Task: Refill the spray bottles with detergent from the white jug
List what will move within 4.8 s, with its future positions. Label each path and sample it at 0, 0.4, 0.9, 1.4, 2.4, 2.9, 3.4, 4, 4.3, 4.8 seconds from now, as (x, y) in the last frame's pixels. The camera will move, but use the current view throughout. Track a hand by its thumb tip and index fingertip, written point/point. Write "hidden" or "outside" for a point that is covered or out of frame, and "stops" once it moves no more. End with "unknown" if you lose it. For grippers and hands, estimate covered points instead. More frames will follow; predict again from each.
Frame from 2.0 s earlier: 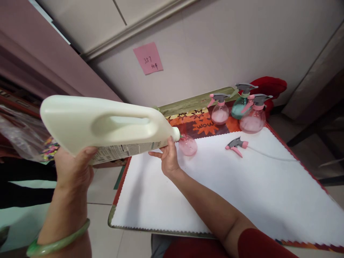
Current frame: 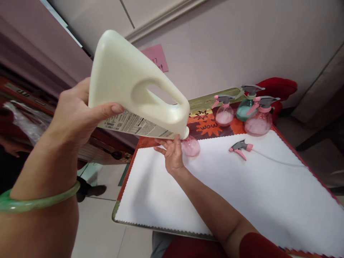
white detergent jug: (133, 93) (141, 90) (151, 92) (151, 87) (125, 137) (146, 161) (125, 159) (130, 158) stops
left hand: (126, 110)/(115, 85) (132, 105)/(121, 80) (136, 105)/(127, 76) (137, 104)/(127, 73) (103, 164)/(101, 141) (135, 184)/(123, 178) (158, 186)/(137, 179) (157, 187)/(153, 181) (179, 176)/(169, 165) (203, 151)/(180, 140)
right hand: (179, 134)/(165, 130) (177, 133)/(166, 133) (171, 135)/(164, 130) (175, 132)/(164, 130) (164, 138)/(165, 127) (138, 166)/(151, 141) (112, 166)/(129, 142) (165, 164)/(166, 148) (246, 147)/(249, 147) (247, 148)/(249, 146)

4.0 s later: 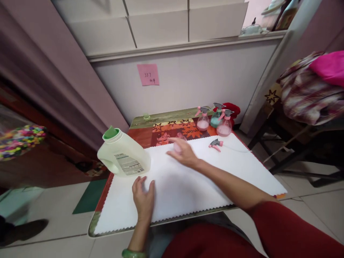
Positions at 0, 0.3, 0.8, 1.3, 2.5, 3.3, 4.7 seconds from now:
gray and pink spray head with tube: (216, 143) (216, 143) (215, 143) (197, 93) (175, 115) (178, 115) (178, 117)
left hand: (152, 182)/(146, 179) (174, 167)/(164, 160) (191, 148)/(171, 139) (189, 149)/(173, 140) (166, 141)/(173, 136) (165, 142)/(183, 143) (167, 142)/(182, 144)
right hand: (166, 152)/(166, 140) (220, 142)/(221, 142) (221, 143)/(221, 143) (195, 101)/(194, 105) (176, 119)/(173, 120) (179, 121)/(175, 121) (180, 120)/(176, 125)

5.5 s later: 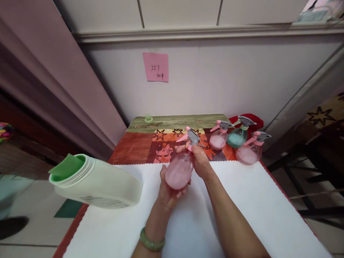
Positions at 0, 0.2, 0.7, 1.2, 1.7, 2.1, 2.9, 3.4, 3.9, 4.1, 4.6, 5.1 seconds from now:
pink translucent spray bottle: (179, 171) (180, 170) (177, 170) (180, 167) (178, 166) (180, 165) (180, 166) (179, 165) (179, 172) (171, 171) (181, 171) (183, 167)
gray and pink spray head with tube: (192, 137) (193, 136) (194, 134) (195, 136) (194, 135) (194, 136) (193, 137) (195, 135) (193, 141) (179, 137) (191, 137) (195, 134)
left hand: (165, 164)/(187, 169) (165, 166)/(183, 167) (189, 175)/(155, 167) (164, 165)/(179, 163) (189, 177)/(168, 158) (164, 163)/(180, 163) (180, 172)/(184, 162) (185, 174)/(171, 160) (162, 165)/(187, 169) (158, 165)/(183, 171) (165, 165)/(194, 178) (176, 171)/(181, 164)
right hand: (193, 145)/(185, 148) (195, 143)/(187, 147) (191, 142)/(186, 145) (192, 145)/(186, 147) (192, 142)/(186, 146) (190, 144)/(183, 147) (190, 145)/(184, 147) (194, 142)/(188, 145) (191, 151)/(186, 137) (194, 146)/(192, 141) (186, 146)/(183, 148) (188, 144)/(179, 148)

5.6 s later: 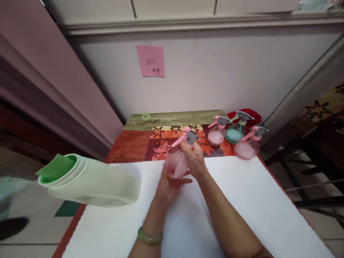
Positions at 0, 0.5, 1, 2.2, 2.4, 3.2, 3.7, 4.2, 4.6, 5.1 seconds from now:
pink translucent spray bottle: (177, 163) (166, 163) (179, 156) (229, 154) stops
gray and pink spray head with tube: (189, 137) (168, 136) (177, 131) (236, 135) stops
left hand: (166, 163)/(177, 158) (149, 167)/(168, 158) unknown
right hand: (182, 141)/(183, 144) (159, 166)/(167, 146) (173, 162)/(183, 150) (225, 191)/(223, 189) (222, 200)/(220, 198) outside (208, 214)/(205, 216) (220, 199)/(218, 189) (257, 195)/(269, 181) (263, 196)/(281, 186)

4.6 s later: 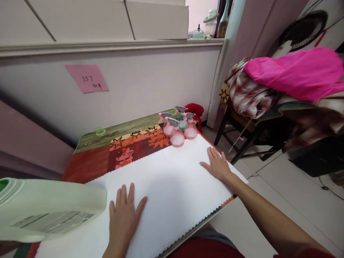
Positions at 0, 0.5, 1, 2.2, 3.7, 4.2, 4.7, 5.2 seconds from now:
left hand: (143, 198)/(132, 185) (144, 200)/(129, 190) (126, 205)/(125, 195) (138, 201)/(136, 191) (109, 134)/(131, 149) (122, 147)/(113, 123) (121, 154)/(117, 129) (134, 162)/(129, 140)
right hand: (202, 162)/(209, 149) (206, 160)/(216, 150) (136, 219)/(135, 197) (191, 172)/(193, 159) (132, 129)/(134, 151) (144, 137)/(131, 116) (149, 139)/(138, 119) (149, 153)/(144, 136)

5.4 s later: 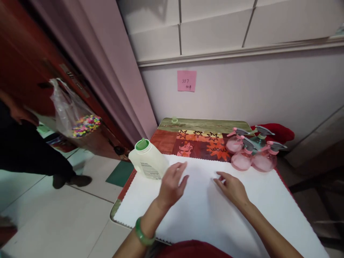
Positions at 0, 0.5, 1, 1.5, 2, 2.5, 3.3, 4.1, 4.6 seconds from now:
white detergent jug: (149, 161) (150, 161) (155, 152) (174, 156) (174, 156) (182, 153) (182, 148) stops
pink translucent spray bottle: (241, 161) (241, 161) (241, 161) (241, 161) (241, 161) (241, 161) (241, 157) (198, 203) (195, 184)
gray and pink spray head with tube: (248, 145) (248, 145) (248, 145) (248, 145) (248, 145) (248, 145) (248, 142) (175, 165) (167, 157)
left hand: (184, 175)/(185, 162) (139, 162)/(136, 151) (148, 154)/(145, 153) (198, 172)/(188, 162) (170, 158)/(155, 145) (183, 160)/(168, 145) (178, 173)/(173, 164) (191, 173)/(196, 180) (182, 155)/(185, 165)
right hand: (216, 177)/(216, 173) (222, 184)/(221, 181) (223, 184)/(221, 182) (194, 180)/(195, 160) (190, 171)/(190, 165) (197, 165)/(198, 155) (232, 154)/(250, 155) (223, 180)/(183, 192) (198, 200)/(201, 171)

